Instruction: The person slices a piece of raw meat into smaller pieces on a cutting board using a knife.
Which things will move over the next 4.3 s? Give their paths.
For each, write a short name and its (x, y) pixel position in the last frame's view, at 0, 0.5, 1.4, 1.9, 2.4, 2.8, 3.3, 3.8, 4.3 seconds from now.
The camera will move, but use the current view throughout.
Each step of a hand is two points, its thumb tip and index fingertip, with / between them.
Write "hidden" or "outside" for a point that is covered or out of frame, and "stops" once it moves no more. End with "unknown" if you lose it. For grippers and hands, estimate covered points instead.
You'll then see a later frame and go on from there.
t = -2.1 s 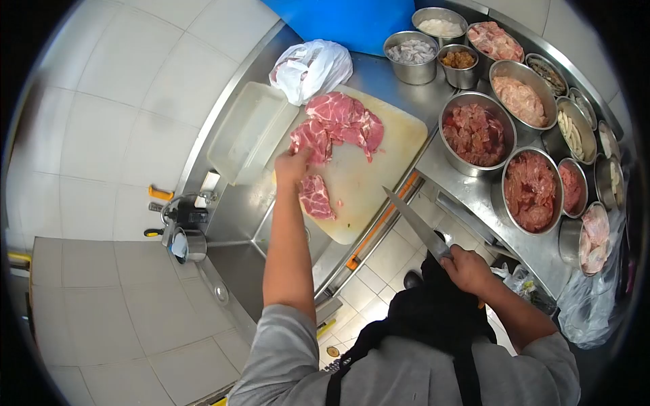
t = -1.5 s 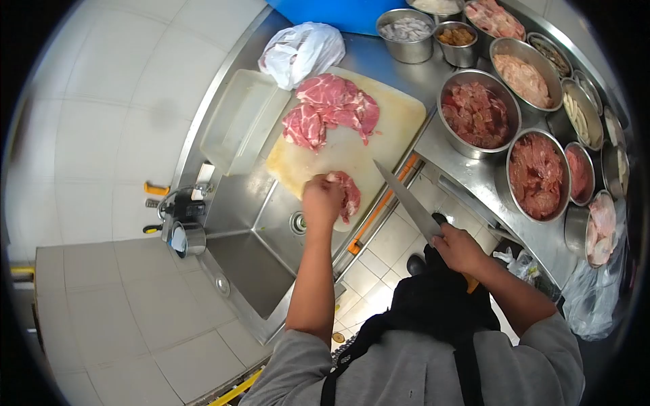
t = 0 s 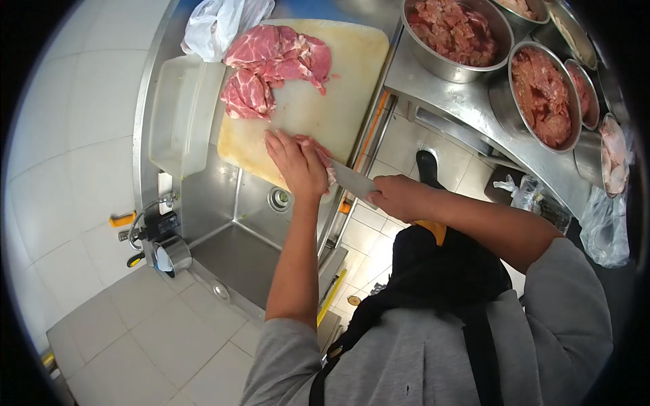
large knife with yellow handle: (366, 190) (365, 200) (383, 222) (436, 191) (437, 125) (373, 156) (385, 121) (386, 128) (402, 118)
thin slice of raw meat: hidden hidden (294, 150) (289, 150) (265, 179) (259, 170) (274, 143) (256, 143) (244, 96)
left hand: (305, 141)/(279, 129) (307, 141)/(278, 128) (312, 144)/(279, 147) (295, 147)/(272, 152) (250, 170)/(260, 157) (247, 159)/(254, 155) (253, 165)/(247, 162) (256, 137)/(253, 142) (296, 152)/(280, 156)
right hand: (366, 192)/(376, 195) (367, 203)/(375, 202) (404, 230)/(411, 222) (462, 204)/(473, 199) (465, 145)/(476, 139) (386, 167)/(396, 157) (403, 135)/(418, 129) (402, 144)/(419, 139) (423, 138)/(438, 135)

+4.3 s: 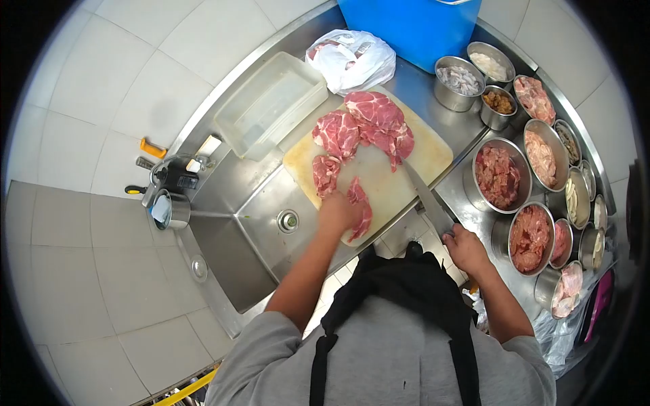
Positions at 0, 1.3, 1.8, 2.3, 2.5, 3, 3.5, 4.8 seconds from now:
large knife with yellow handle: (439, 217) (444, 224) (424, 234) (404, 251) (391, 226) (397, 250) (425, 271) (391, 243)
small piece of raw meat: (359, 208) (391, 197) (391, 197) (391, 197) (391, 197) (391, 197) (384, 204) (372, 198)
left hand: (357, 200)/(341, 195) (354, 192)/(342, 178) (365, 195)/(359, 186) (381, 210)/(378, 176) (386, 213)/(377, 176) (388, 217)/(377, 176) (365, 207)/(370, 200) (354, 204)/(357, 199)
right hand: (445, 236)/(453, 237) (451, 238)/(458, 241) (432, 244)/(437, 249) (411, 262)/(415, 268) (394, 232)/(399, 240) (400, 263)/(405, 268) (429, 289)/(436, 293) (397, 259)/(404, 262)

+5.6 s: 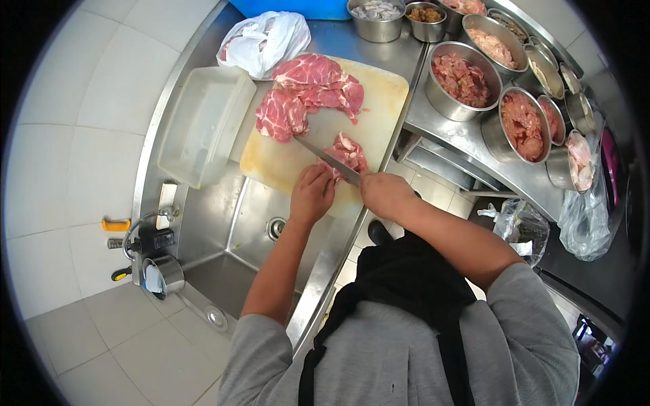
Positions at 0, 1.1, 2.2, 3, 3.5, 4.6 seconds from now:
large knife with yellow handle: (355, 179) (433, 181) (421, 171) (324, 223) (310, 212) (424, 196)
small piece of raw meat: (344, 159) (335, 153) (308, 172) (310, 171) (312, 170) (307, 172)
left hand: (330, 182)/(331, 176) (337, 150)/(344, 144) (282, 173)/(279, 176) (281, 174)/(282, 180) (284, 169)/(287, 182) (299, 171)/(295, 172)
right hand: (370, 188)/(370, 184) (444, 201)/(452, 203) (437, 183)/(444, 181) (330, 235)/(338, 238) (316, 239)/(321, 232) (426, 215)/(432, 216)

